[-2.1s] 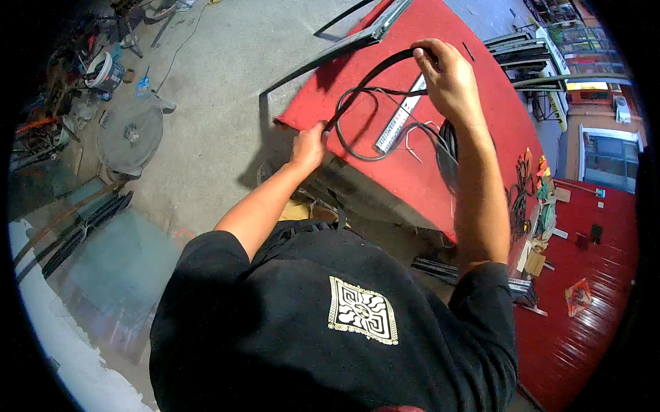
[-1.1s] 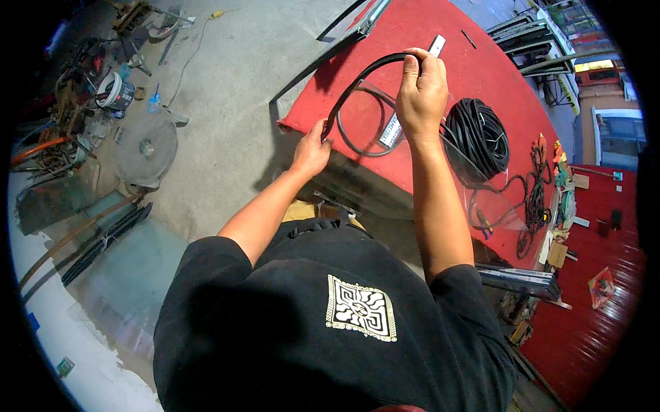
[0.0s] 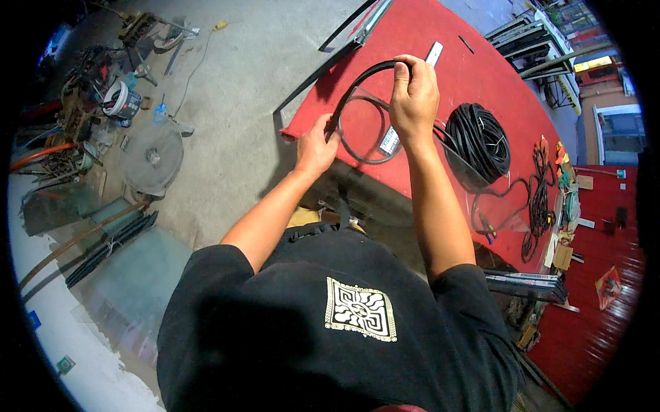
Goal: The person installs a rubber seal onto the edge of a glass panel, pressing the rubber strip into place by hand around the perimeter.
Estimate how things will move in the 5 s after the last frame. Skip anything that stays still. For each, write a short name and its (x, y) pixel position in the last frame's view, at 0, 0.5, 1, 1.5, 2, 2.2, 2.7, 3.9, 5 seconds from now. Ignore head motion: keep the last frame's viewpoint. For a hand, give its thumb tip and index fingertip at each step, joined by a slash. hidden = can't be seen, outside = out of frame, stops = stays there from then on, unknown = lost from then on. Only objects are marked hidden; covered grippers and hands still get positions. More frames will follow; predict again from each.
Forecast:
black rubber seal strip: (361, 78) (360, 77) (364, 78) (354, 72) (362, 78) (360, 79) (361, 77) (372, 82) (374, 96)
left hand: (339, 127)/(333, 114) (335, 121)/(334, 112) (342, 120)/(337, 110) (339, 109)/(341, 103) (348, 111)/(346, 96) (350, 108)/(348, 96) (350, 105)/(350, 97) (348, 98)/(354, 88) (354, 102)/(356, 86)
right hand: (399, 63)/(400, 61) (398, 63)/(400, 61) (397, 64)/(398, 62) (366, 56)/(369, 52) (385, 58)/(393, 61) (377, 59)/(386, 61) (378, 55)/(385, 57) (396, 77)/(396, 73) (400, 117)/(399, 112)

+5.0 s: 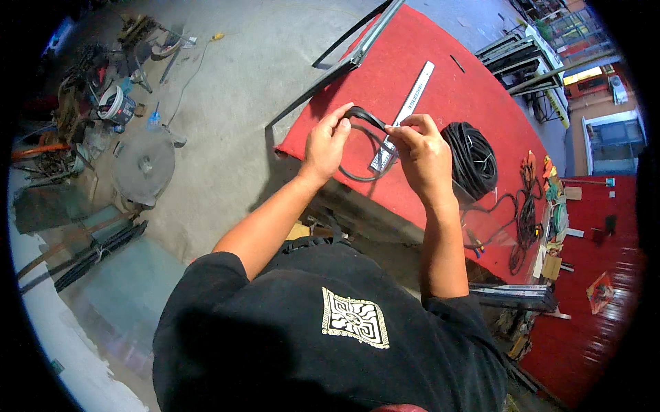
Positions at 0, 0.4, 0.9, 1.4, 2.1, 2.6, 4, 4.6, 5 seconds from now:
black rubber seal strip: (368, 117) (373, 120) (381, 126) (393, 133) (395, 130) (399, 134) (416, 144) (426, 157) (430, 155)
clear glass panel: (390, 202) (391, 204) (391, 206) (388, 211) (389, 215) (388, 219) (398, 222) (411, 228) (404, 224)
left hand: (349, 123)/(350, 107) (363, 116)/(353, 112) (367, 112)/(351, 109) (366, 109)/(345, 100) (366, 122)/(377, 113) (367, 127)/(381, 119) (349, 140)/(384, 118) (363, 156)/(407, 132) (381, 158)/(413, 135)
right hand: (393, 138)/(392, 133) (390, 138)/(389, 133) (401, 139)/(402, 132) (431, 157)/(427, 150) (424, 147)/(419, 142) (425, 149)/(421, 144) (457, 154)/(454, 151) (458, 180)/(453, 174) (463, 167)/(460, 161)

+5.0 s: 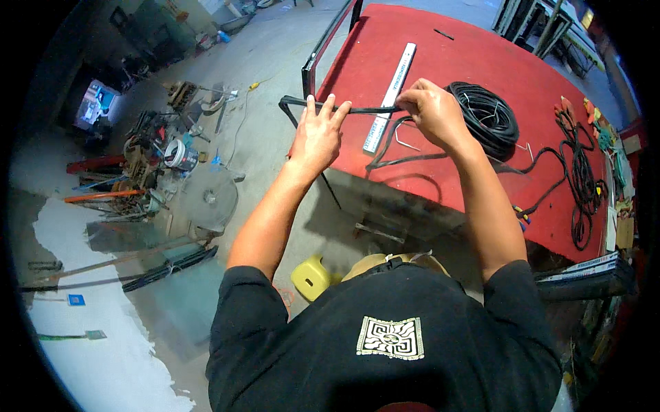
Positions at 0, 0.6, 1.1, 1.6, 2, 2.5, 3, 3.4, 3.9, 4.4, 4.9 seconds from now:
black rubber seal strip: (371, 110) (379, 112) (378, 117) (377, 117) (378, 118) (381, 120) (357, 114) (413, 120) (410, 130) stops
clear glass panel: (382, 187) (376, 188) (393, 192) (401, 194) (399, 192) (399, 193) (404, 195) (404, 195) (408, 195) stops
left hand: (337, 131)/(350, 100) (342, 131)/(355, 104) (359, 119)/(360, 109) (357, 126)/(364, 108) (361, 123)/(364, 109) (367, 134)/(373, 106) (384, 144)/(384, 109) (386, 149)/(398, 110) (380, 150)/(402, 114) (382, 152)/(406, 121) (386, 151)/(407, 120)
right hand: (408, 107)/(404, 102) (413, 114)/(407, 109) (406, 128)/(400, 120) (405, 119)/(397, 118) (404, 121)/(397, 118) (405, 122)/(397, 120) (406, 128)/(397, 122) (439, 112)/(438, 109) (437, 136)/(431, 130) (435, 135)/(428, 132) (435, 137)/(432, 135)

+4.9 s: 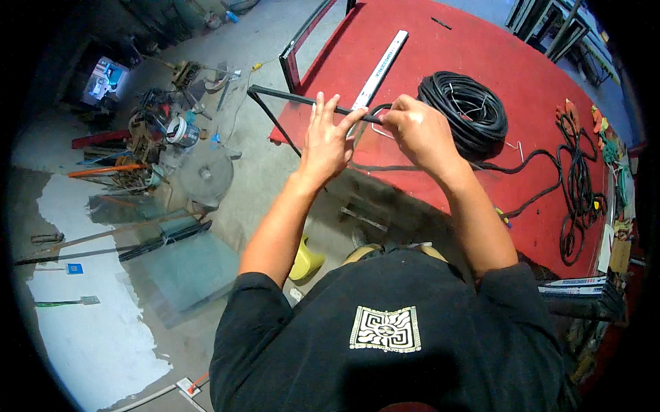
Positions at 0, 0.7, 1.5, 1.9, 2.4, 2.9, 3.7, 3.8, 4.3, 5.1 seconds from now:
black rubber seal strip: (371, 119) (356, 114) (411, 122) (423, 136) (393, 130) (399, 134) (438, 143) (434, 148) (440, 153) (467, 163)
clear glass panel: (366, 185) (362, 184) (371, 184) (385, 191) (385, 188) (380, 192) (405, 193) (405, 195) (410, 196) (424, 200)
left hand: (346, 139)/(364, 108) (356, 142)/(371, 113) (362, 143)/(372, 110) (365, 151)/(383, 117) (364, 154)/(385, 120) (371, 154)/(392, 123) (400, 163)/(423, 130) (398, 166)/(421, 133) (411, 175)/(439, 143) (425, 182)/(459, 154)
right hand: (390, 126)/(388, 124) (387, 125)/(384, 123) (493, 105)/(495, 107) (472, 128)/(470, 124) (424, 141)/(418, 133) (428, 143)/(425, 142) (467, 146)/(462, 140) (465, 158)/(458, 151) (460, 163)/(457, 158) (489, 171)/(486, 165)

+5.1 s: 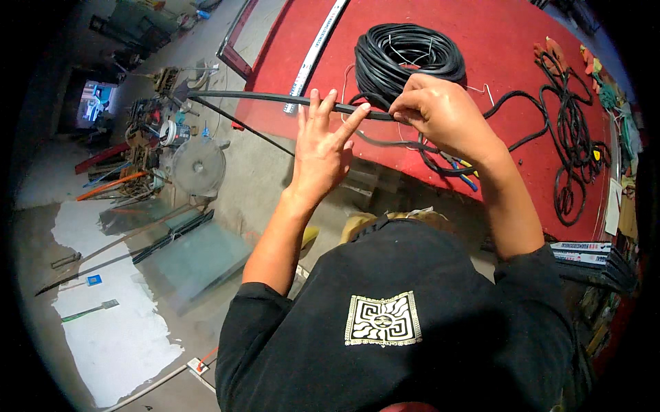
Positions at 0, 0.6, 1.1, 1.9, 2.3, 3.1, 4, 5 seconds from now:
black rubber seal strip: (379, 115) (404, 118) (419, 125) (431, 143) (437, 157) (428, 182) (415, 190) (426, 150)
clear glass panel: (340, 163) (329, 165) (335, 164) (367, 158) (363, 155) stops
left hand: (346, 144)/(369, 108) (379, 148)/(395, 108) (381, 144)/(405, 112) (370, 139)/(381, 119) (377, 137)/(386, 115) (391, 130)/(398, 112) (388, 133)/(395, 115) (394, 124)/(402, 110)
right hand: (405, 119)/(400, 113) (420, 120)/(420, 109) (438, 137)/(439, 134) (497, 193)/(500, 184) (502, 214)/(511, 204) (468, 317)/(470, 309) (456, 341)/(457, 336) (445, 252)/(445, 249)

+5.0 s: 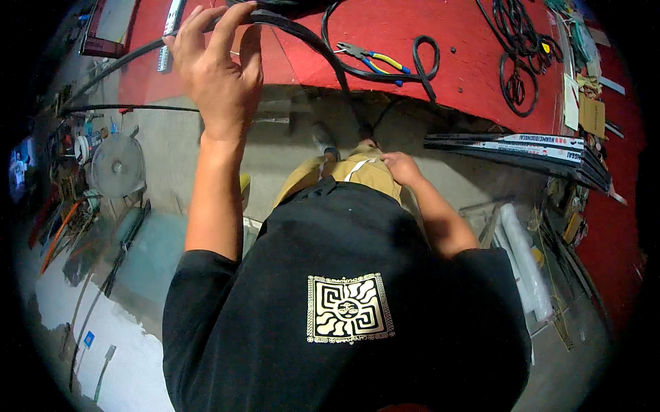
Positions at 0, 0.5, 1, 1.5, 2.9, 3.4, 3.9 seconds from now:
black rubber seal strip: (325, 51) (320, 49) (317, 47) (319, 54) (357, 44) (386, 15) (367, 2)
clear glass panel: (217, 82) (200, 81) (196, 80) (197, 83) (177, 62) (189, 53) (180, 56)
left hand: (256, 26)/(257, 4) (257, 27)/(257, 3) (260, 28)/(258, 3) (245, 31)/(246, 7) (251, 59)/(252, 29) (234, 78)/(239, 43) (238, 87)/(247, 50)
right hand: (385, 161)/(384, 157) (412, 84)/(428, 82) (440, 126)/(444, 123) (389, 152)/(388, 150) (352, 3)/(356, 10) outside outside

